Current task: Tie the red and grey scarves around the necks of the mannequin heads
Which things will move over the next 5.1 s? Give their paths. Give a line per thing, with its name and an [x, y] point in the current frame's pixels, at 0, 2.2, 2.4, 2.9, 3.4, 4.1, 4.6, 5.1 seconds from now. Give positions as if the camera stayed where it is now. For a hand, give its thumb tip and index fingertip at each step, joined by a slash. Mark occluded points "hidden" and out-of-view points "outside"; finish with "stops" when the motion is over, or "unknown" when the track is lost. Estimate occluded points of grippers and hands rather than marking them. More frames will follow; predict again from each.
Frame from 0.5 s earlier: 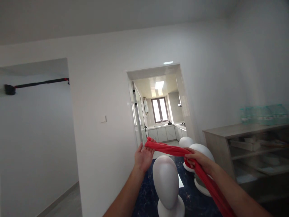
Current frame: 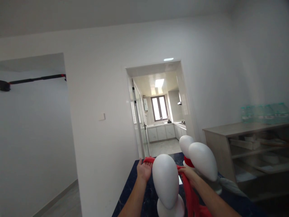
red scarf: [186, 181] outside outside [165, 211] [164, 207] [164, 212] [167, 214] [168, 209]
left hand: [143, 158]/[147, 155] outside/[171, 215] outside/[173, 215] [170, 213]/[169, 207] outside/[176, 210] [159, 212]/[158, 204] unknown
right hand: [176, 170]/[177, 168] [177, 216]/[174, 207] outside/[174, 206] [168, 213]/[167, 216] outside [173, 213]/[170, 213] [169, 211]/[173, 216] outside

